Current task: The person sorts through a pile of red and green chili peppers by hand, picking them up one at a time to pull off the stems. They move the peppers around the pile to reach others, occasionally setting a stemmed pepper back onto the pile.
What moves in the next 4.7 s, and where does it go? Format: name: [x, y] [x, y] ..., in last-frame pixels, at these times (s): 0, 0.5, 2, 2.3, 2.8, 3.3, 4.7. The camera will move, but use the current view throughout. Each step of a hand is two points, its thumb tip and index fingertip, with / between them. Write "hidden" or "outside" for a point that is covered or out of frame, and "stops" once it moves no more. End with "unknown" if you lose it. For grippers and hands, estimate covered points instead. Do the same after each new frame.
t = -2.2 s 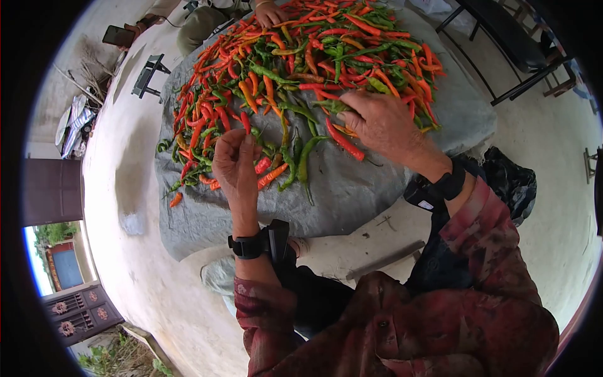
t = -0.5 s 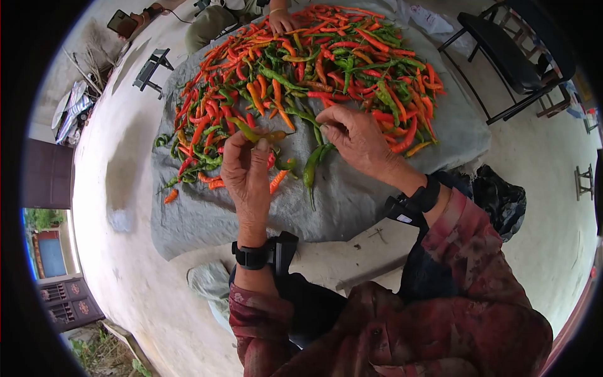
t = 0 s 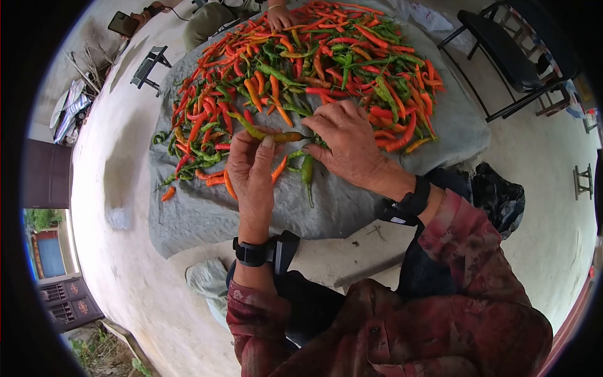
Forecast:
yellow-green chili pepper: [267, 135] [334, 92] [394, 74] stops
dark green chili pepper: [307, 170] [307, 170] [315, 157] [315, 155] [331, 102] stops
slender orange chili pepper: [279, 170] [279, 170] [279, 170] [279, 170] [279, 170] [305, 162] [381, 136]
short red chili pepper: [269, 162] [269, 162] [269, 162] [269, 162] [269, 162] [269, 162] [306, 141]
left hand: [268, 140]/[266, 129] [311, 148]/[308, 143] [317, 166]/[309, 151] [322, 160]/[313, 147] [254, 162]/[252, 156] [290, 182]/[285, 176] [306, 145]/[300, 132]
right hand: [313, 143]/[311, 120] [316, 123]/[314, 113] [360, 99]/[363, 86] [334, 157]/[324, 140] [343, 115]/[345, 100] [320, 150]/[313, 134] [307, 165]/[322, 149]

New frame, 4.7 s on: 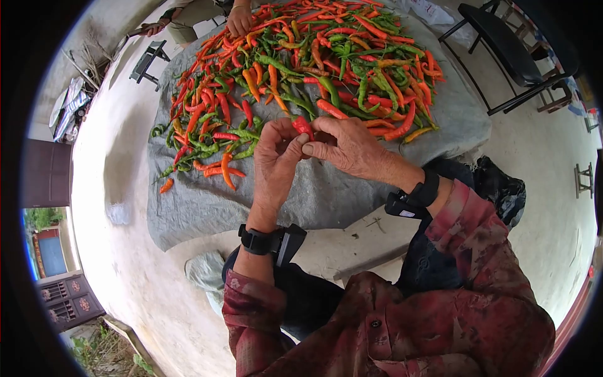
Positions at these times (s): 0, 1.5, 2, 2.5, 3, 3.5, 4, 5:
short red chili pepper: [302, 127] [378, 102] hidden hidden hidden hidden hidden hidden
long light green chili pepper: hidden [316, 110] [341, 91] [382, 59] stops
thick curved green chili pepper: hidden hidden [264, 139] [264, 139] [264, 139] [294, 119] [296, 130] [349, 80]
curved orange chili pepper: [226, 171] [226, 171] [226, 171] [226, 171] [226, 171] [226, 171] [226, 171] [263, 132]
left hand: [302, 132]/[297, 120] [279, 129]/[289, 123] [306, 149]/[303, 147] [273, 132]/[267, 119] [253, 128]/[252, 126] [293, 137]/[284, 124] [280, 133]/[282, 132] [266, 140]/[260, 136]
right hand: [304, 153]/[319, 137] [310, 153]/[315, 145] [335, 90]/[328, 94] [325, 109]/[319, 115] [306, 139]/[314, 130] [350, 92]/[354, 74] [300, 142]/[306, 132] [310, 120]/[311, 109]

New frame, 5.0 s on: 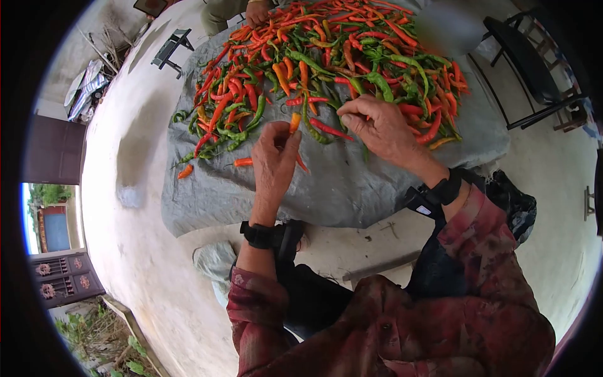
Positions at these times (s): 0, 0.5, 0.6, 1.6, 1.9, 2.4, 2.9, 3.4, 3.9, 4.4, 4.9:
curved orange chili pepper: [295, 125] [300, 137] [288, 142] [354, 102] [357, 92] stops
left hand: [297, 134]/[290, 130] [298, 129]/[302, 128] [282, 128]/[289, 128] [249, 130]/[238, 124] [235, 105]/[215, 98] [285, 114]/[278, 102] [290, 155]/[294, 134] [179, 168]/[178, 155] [189, 160]/[187, 156] [173, 182]/[176, 172] [216, 133]/[202, 113]
right hand: [344, 118]/[345, 108] [330, 129]/[335, 129] [338, 113]/[341, 122] [350, 119]/[352, 108] [374, 94]/[371, 67] [365, 104]/[364, 86] [359, 122]/[357, 108] [354, 129]/[348, 116] [351, 130]/[345, 118] [356, 133]/[352, 119] [349, 136]/[344, 122]

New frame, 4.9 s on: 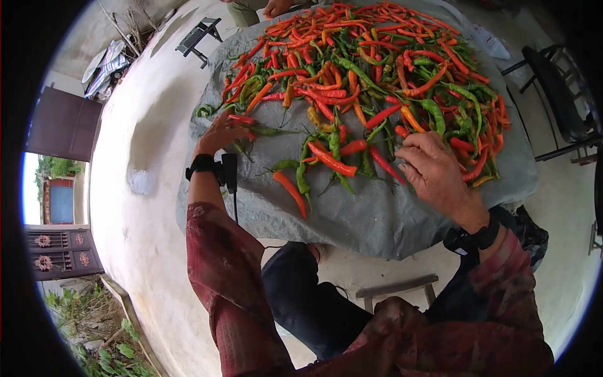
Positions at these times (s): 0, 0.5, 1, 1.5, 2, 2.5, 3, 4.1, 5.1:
large red-orange chili pepper: [332, 161] [332, 161] [332, 161] [332, 161] [332, 161] [332, 161] [332, 161] [332, 161] [346, 220]
left hand: [246, 136]/[232, 111] [281, 113]/[271, 108] [218, 101]/[215, 95] [210, 104]/[209, 100] [271, 72]/[260, 72] [344, 78]/[327, 48] [383, 176]/[396, 139] [362, 141]/[382, 109] [340, 224]/[346, 213]
right hand: [404, 168]/[403, 153] [405, 177]/[404, 165] [403, 188]/[399, 174] [417, 192]/[410, 177] [428, 194]/[421, 179] [425, 219]/[420, 210] [423, 208]/[423, 204] [426, 197]/[426, 193] [392, 204]/[389, 199]

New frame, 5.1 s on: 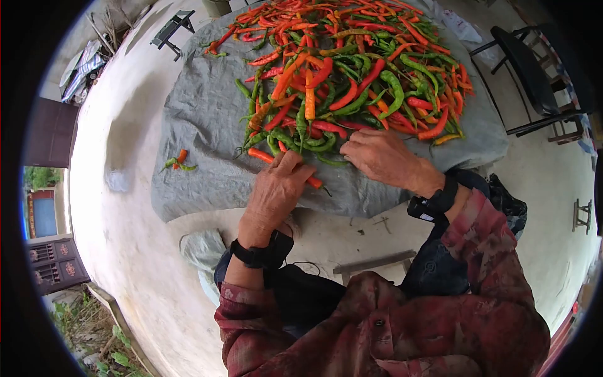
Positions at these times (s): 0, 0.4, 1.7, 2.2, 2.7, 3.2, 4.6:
large red-orange chili pepper: [309, 178] [319, 151] [362, 146] [432, 81] [444, 73] stops
left hand: [303, 183]/[308, 170] [326, 164]/[322, 147] [338, 153]/[335, 142] [332, 113]/[332, 106] [331, 101]/[339, 77] [305, 116]/[304, 95] [343, 115]/[334, 106]
right hand: [353, 159]/[349, 154] [340, 154]/[336, 138] [371, 150]/[376, 150] [433, 73]/[416, 79] [423, 83]/[405, 87] [424, 81]/[412, 86] [409, 79]/[409, 95]

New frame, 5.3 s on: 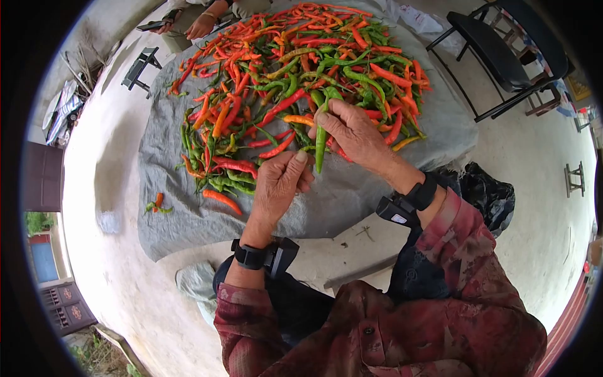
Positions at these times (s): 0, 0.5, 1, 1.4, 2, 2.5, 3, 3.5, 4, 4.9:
pointed green chili pepper: [321, 141] [342, 113] [363, 86] [363, 86] [363, 86] [363, 86] [363, 86] [363, 86] [363, 86] hidden
thin wrinkled green chili pepper: [299, 156] [299, 156] [313, 158] [303, 158] [319, 160] [342, 152] [379, 82] hidden hidden hidden
yellow-orange chili pepper: [299, 120] [299, 120] [299, 120] [299, 120] [299, 120] [299, 120] [299, 120] [311, 127] [305, 131] [360, 103]
left hand: [305, 155]/[310, 159] [274, 149]/[276, 150] [289, 167]/[284, 154] [291, 167]/[285, 160] [280, 162]/[280, 149] [326, 167]/[324, 155] [303, 135]/[309, 115] [295, 134]/[294, 122] [279, 154]/[278, 139] [306, 142]/[293, 132]
right hand: [316, 116]/[316, 123] [314, 163]/[323, 161] [327, 129]/[327, 115] [305, 169]/[302, 147] [324, 159]/[323, 143] [351, 143]/[348, 135] [379, 84]/[384, 67] [336, 124]/[334, 113] [308, 133]/[308, 121] [369, 98]/[373, 85]

